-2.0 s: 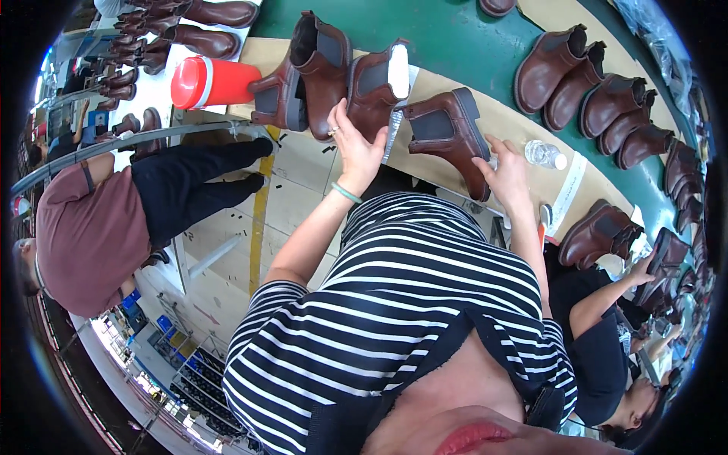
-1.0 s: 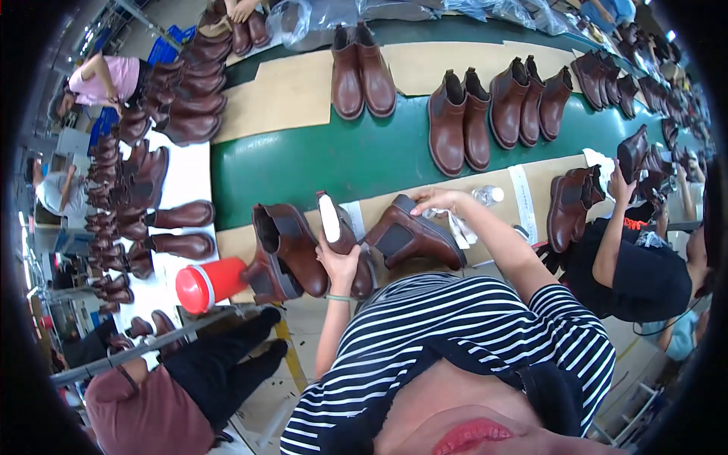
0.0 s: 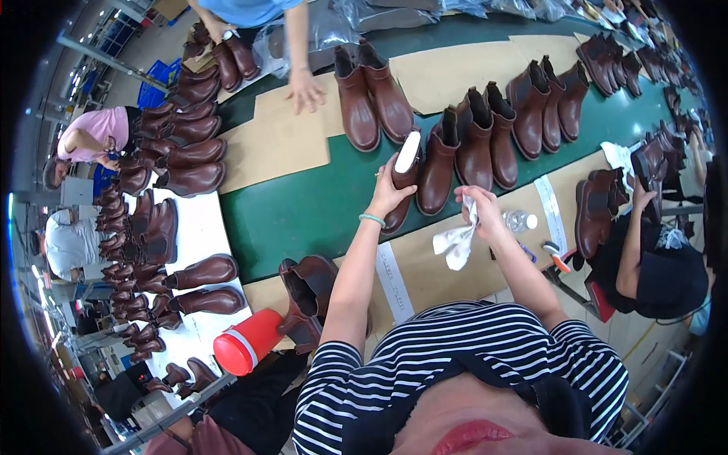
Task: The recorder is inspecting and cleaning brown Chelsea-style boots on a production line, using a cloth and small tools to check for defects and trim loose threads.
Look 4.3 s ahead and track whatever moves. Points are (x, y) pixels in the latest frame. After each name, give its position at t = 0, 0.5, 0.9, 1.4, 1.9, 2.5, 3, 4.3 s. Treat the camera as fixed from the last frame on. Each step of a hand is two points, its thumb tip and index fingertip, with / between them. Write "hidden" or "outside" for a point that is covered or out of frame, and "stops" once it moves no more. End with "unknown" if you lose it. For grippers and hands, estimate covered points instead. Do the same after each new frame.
brown boot with white tag: (402, 184) (411, 185) (411, 185) (411, 185) (411, 185) (411, 185) (407, 182) (415, 175)
white cloth: (457, 239) (531, 252) (520, 250) (529, 257) (531, 256) (537, 283) (496, 261) (510, 274)
small clear plastic bottle: (519, 221) (519, 221) (512, 216) (556, 210) (556, 209) (530, 221) stops
brown Chelsea boot: (356, 102) (356, 102) (356, 102) (356, 102) (356, 102) (356, 102) (356, 102) (379, 263)
brown Chelsea boot: (387, 94) (387, 94) (387, 94) (387, 94) (387, 94) (387, 94) (387, 94) (418, 225)
left hand: (416, 189)/(397, 155) (412, 182)/(382, 162) (514, 231)/(513, 203) (542, 197)/(556, 193) (541, 202)/(555, 193) (480, 231)/(473, 211) (416, 224)/(381, 198) (389, 204)/(369, 218)
right hand: (465, 190)/(457, 191) (535, 221)/(533, 217) (522, 219)/(526, 214) (552, 223)/(548, 215) (559, 222)/(553, 214) (555, 236)/(549, 239) (488, 220)/(488, 225) (506, 238)/(504, 243)

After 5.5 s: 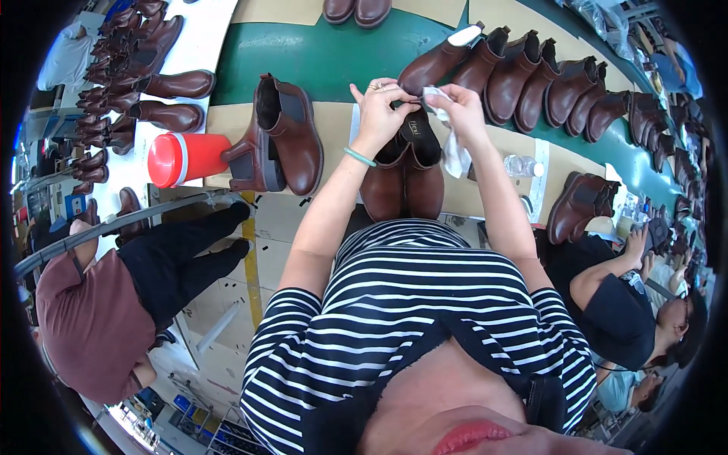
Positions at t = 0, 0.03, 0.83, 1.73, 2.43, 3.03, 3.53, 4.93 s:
white cloth: (450, 139) (448, 139) (443, 110) (462, 149) (476, 140) (390, 115) (476, 141) (450, 215)
brown Chelsea boot: (383, 171) (383, 171) (380, 159) (385, 154) (385, 154) (375, 153) (365, 151) (346, 163)
left hand: (416, 108)/(413, 102) (415, 108)/(412, 102) (382, 105)/(380, 93) (403, 122)/(395, 96) (373, 100)/(350, 86) (367, 142)/(336, 109) (323, 124)/(310, 98) (347, 186)/(339, 182)
right hand: (424, 100)/(426, 98) (419, 100)/(422, 97) (404, 91)/(409, 87) (434, 122)/(430, 119) (448, 113)/(446, 110) (382, 123)/(379, 117) (449, 117)/(444, 109) (433, 193)/(426, 190)

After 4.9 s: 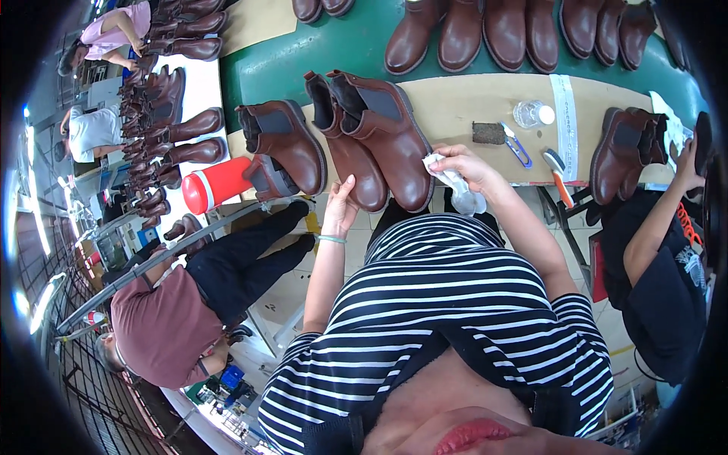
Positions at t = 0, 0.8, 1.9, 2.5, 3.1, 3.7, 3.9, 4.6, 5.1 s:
white cloth: (458, 188) (457, 163) (380, 122) (493, 141) (477, 111) (497, 126) (498, 145) (329, 103) (387, 44)
brown Chelsea boot: (350, 154) (362, 173) (362, 173) (362, 173) (362, 173) (362, 173) (361, 147) (366, 128) (372, 123)
small dark cleaning block: (488, 133) (488, 133) (488, 133) (485, 132) (413, 89) (485, 118) stops
left hand: (350, 178)/(348, 173) (371, 100)/(379, 106) (353, 100)/(371, 98) (359, 96)/(377, 95) (356, 94)/(376, 92) (330, 165)/(311, 150) (364, 159)/(342, 143) (387, 145)/(358, 128) (386, 152)/(359, 129)
right hand: (432, 167)/(427, 165) (430, 143)/(430, 139) (381, 113)/(383, 107) (489, 143)/(485, 125) (418, 100)/(410, 91) (491, 126)/(492, 109) (488, 104)/(486, 90) (332, 102)/(326, 103) (392, 56)/(384, 51)

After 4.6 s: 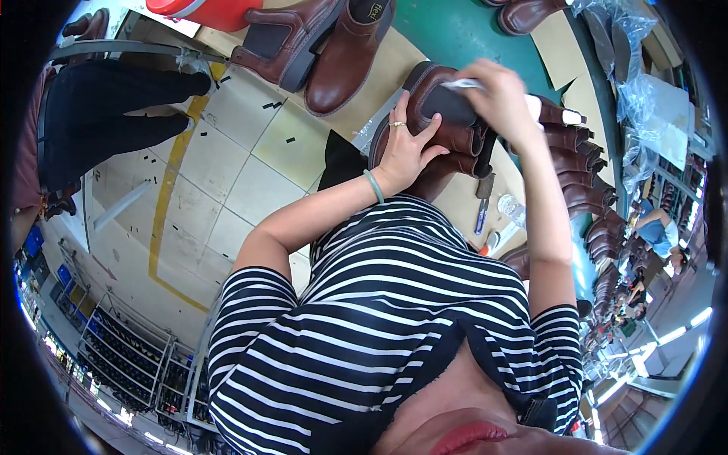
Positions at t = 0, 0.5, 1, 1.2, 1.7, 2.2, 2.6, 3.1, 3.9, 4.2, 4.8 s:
white cloth: (466, 85) (562, 145) (490, 223) (486, 217) (490, 205) (491, 209) (488, 209) (488, 210) (476, 215) (457, 230) (503, 195)
brown Chelsea boot: (430, 114) (439, 116) (438, 113) (438, 113) (436, 107) (426, 109) (425, 112) (422, 118) (411, 117) (412, 119) (416, 115)
blue thread snips: (481, 214) (481, 214) (481, 214) hidden hidden hidden hidden hidden (478, 205) (468, 212) (524, 161)
left hand: (444, 151)/(445, 118) (435, 153)/(445, 121) (435, 152)/(447, 121) (435, 152)/(441, 123) (431, 151)/(437, 120) (422, 144)/(427, 112) unknown
right hand: (471, 89)/(463, 81) (554, 150)/(553, 141) (494, 181)/(493, 180) (488, 183)/(491, 181) (497, 165)/(496, 161) (500, 169)/(498, 163) (477, 175)/(474, 165) (482, 175)/(478, 168) (468, 208)/(480, 205) (476, 204)/(478, 207) (532, 121)/(514, 111)

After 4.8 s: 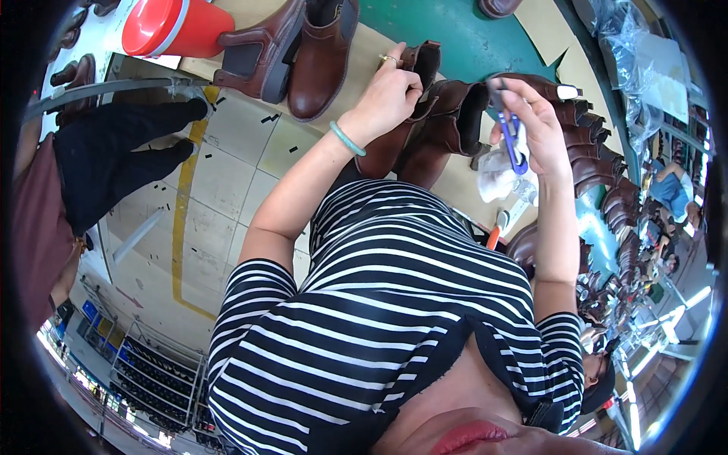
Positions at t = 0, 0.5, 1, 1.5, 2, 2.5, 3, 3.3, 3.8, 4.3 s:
white cloth: (497, 174) (497, 130) (456, 78) (438, 79) (439, 82) (441, 83) (437, 84) (437, 85) (466, 64) (492, 73)
brown Chelsea boot: (400, 108) (400, 102) (400, 100) (395, 99) (397, 99) (397, 99) (397, 99) (397, 98) (396, 93) (398, 79)
blue thread snips: (510, 134) (463, 84) (442, 78) hidden hidden hidden hidden hidden (446, 70) (464, 70)
right hand: (513, 93)/(494, 85) (456, 91)/(443, 68) (460, 89)/(450, 73) (449, 89)/(444, 78) (450, 90)/(445, 79) (452, 92)/(447, 82) (448, 92)/(441, 83) (446, 92)/(441, 82) (472, 83)/(460, 65) (483, 81)/(474, 62)

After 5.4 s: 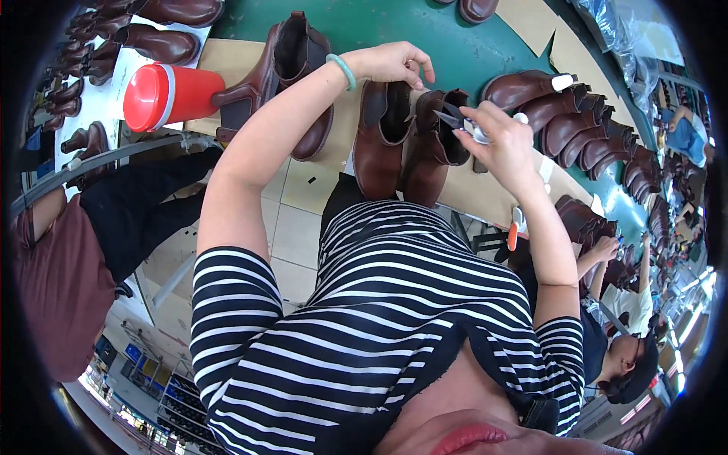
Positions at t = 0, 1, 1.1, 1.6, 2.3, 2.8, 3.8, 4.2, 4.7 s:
white cloth: (478, 131) (480, 133) (479, 133) (479, 131) (478, 126) (477, 118) (501, 183) (459, 187) (452, 177)
brown Chelsea boot: (382, 136) (383, 136) (382, 135) (381, 135) (381, 132) (382, 131) (389, 131) (391, 120) (393, 113)
brown Chelsea boot: (432, 150) (432, 150) (432, 150) (432, 150) (432, 150) (432, 150) (432, 150) (442, 128) (436, 128)
blue thread snips: (455, 118) (418, 103) (418, 102) (417, 98) (414, 95) (468, 99) (488, 162) (492, 178) (492, 178)
left hand: (420, 89)/(425, 85) (416, 78)/(423, 65) (415, 77)/(422, 65) (411, 75)/(415, 62) (408, 74)/(412, 60) (409, 72)/(413, 59) (314, 80)/(310, 75) (391, 25)/(379, 1) (504, 1)/outside
right hand: (461, 135)/(466, 114) (421, 116)/(429, 103) (421, 115)/(428, 103) (418, 111)/(425, 100) (416, 109)/(422, 98) (463, 102)/(474, 94) (493, 176)/(494, 162) (399, 168)/(398, 116) (398, 147)/(408, 133)

